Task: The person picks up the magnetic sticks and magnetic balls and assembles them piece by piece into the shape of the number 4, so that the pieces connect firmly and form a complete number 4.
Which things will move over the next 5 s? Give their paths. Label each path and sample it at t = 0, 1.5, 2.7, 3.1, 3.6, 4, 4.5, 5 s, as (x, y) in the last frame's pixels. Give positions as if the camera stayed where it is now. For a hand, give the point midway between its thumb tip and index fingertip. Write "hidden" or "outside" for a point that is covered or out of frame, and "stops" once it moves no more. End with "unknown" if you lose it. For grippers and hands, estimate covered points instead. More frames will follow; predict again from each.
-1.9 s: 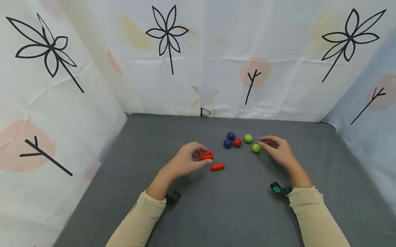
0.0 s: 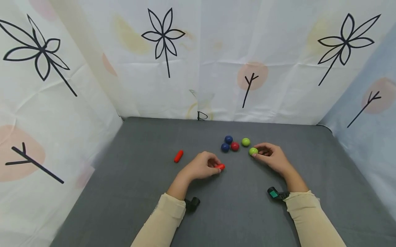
red magnetic stick: (220, 167) (222, 165) (223, 174) stops
green magnetic ball: (254, 152) (231, 162) (228, 164) (227, 164) stops
right hand: (254, 153) (231, 162) (229, 165) (227, 165) (227, 165) (235, 155) (249, 141) (246, 141)

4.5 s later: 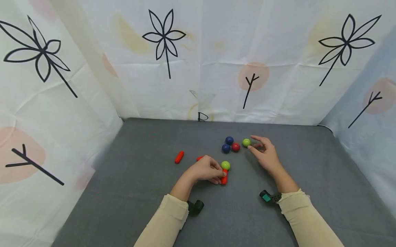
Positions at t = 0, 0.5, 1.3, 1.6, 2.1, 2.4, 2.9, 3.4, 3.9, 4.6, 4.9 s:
green magnetic ball: (246, 143) (246, 143) (249, 149) (243, 166) (231, 187) (230, 188) (225, 188) stops
left hand: (224, 177) (224, 177) (224, 176) (223, 176) (224, 176) (223, 176) (225, 176) (225, 176) (225, 175) (215, 161) (205, 154)
right hand: (250, 142) (247, 142) (248, 149) (243, 166) (231, 188) (229, 189) stops

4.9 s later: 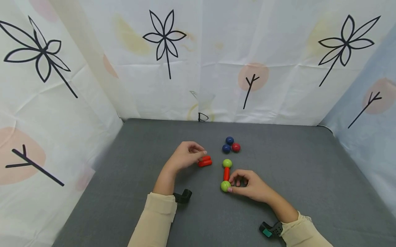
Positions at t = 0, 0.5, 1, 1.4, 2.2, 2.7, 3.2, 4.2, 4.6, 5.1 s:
red magnetic stick: (226, 174) (226, 174) (226, 174) (226, 174) (225, 174) (224, 171) (226, 168) (227, 161) stops
red magnetic stick: (205, 163) (205, 163) (205, 163) (206, 163) (207, 163) (207, 161) (207, 160) (210, 160) (213, 164) (212, 172)
green magnetic ball: (227, 163) (227, 163) (227, 163) (225, 163) (228, 163) (230, 162) (235, 164) (238, 163) stops
green magnetic ball: (225, 186) (226, 186) (226, 186) (226, 186) (222, 185) (216, 179) (215, 172) (215, 159) stops
left hand: (206, 154) (202, 159) (200, 164) (201, 165) (202, 166) (201, 164) (203, 161) (209, 164) (211, 167) (210, 162)
right hand: (229, 187) (231, 184) (234, 168) (229, 160) (227, 164) (230, 163) (233, 164) (235, 164) stops

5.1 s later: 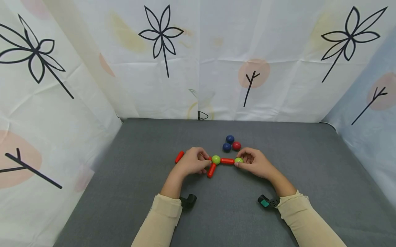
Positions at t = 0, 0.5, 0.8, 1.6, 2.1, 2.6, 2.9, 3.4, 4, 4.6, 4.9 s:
red magnetic stick: (227, 161) (227, 162) (227, 162) (227, 162) (227, 163) (227, 163) (227, 163) (226, 167) (225, 170) stops
red magnetic stick: (212, 171) (212, 171) (212, 171) (212, 171) (213, 175) (217, 176) (217, 176) (217, 180) (222, 188) (225, 189) (227, 189)
red magnetic stick: hidden (207, 158) (206, 157) (201, 156) (196, 153) stops
green magnetic ball: (239, 161) (238, 162) (238, 162) (238, 162) (238, 161) (239, 161) (238, 162) (236, 163) (231, 164) (227, 163) (225, 162)
green magnetic ball: (216, 160) (215, 160) (215, 161) (216, 161) (216, 163) (215, 163) (215, 163) (215, 170) (214, 179) (214, 181) (215, 182)
left hand: (210, 162) (210, 160) (209, 160) (207, 156) (214, 164) (216, 166) (217, 165) (217, 165) (221, 172) (220, 176) (219, 176)
right hand: (236, 162) (236, 163) (236, 163) (236, 162) (236, 162) (236, 162) (235, 162) (234, 163) (231, 164) (237, 154) (239, 148)

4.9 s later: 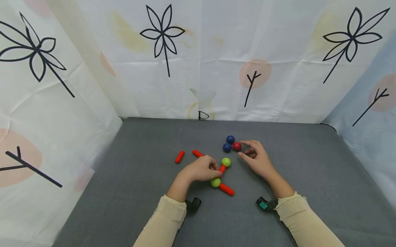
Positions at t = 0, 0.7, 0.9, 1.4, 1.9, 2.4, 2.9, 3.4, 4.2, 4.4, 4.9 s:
red magnetic stick: (227, 189) (227, 188) (227, 188) (227, 187) (228, 184) (226, 183) (228, 183) stops
green magnetic ball: (226, 163) (224, 161) (224, 161) (222, 160) (221, 159) stops
red magnetic ball: (237, 147) (240, 150) (241, 151) (242, 152) (241, 157) (242, 172) (246, 173) (245, 178) (243, 184) stops
left hand: (219, 176) (218, 176) (217, 175) (216, 175) (215, 174) (212, 172) (217, 175) stops
right hand: (240, 149) (241, 151) (241, 150) (240, 152) (239, 157) (241, 173) (244, 174) (244, 177) (241, 185) stops

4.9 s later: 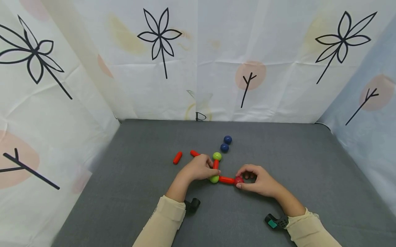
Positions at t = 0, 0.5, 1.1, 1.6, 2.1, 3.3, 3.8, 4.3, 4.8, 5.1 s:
left hand: (216, 173) (215, 173) (216, 171) (216, 171) (216, 171) (213, 165) (207, 158) (202, 156) stops

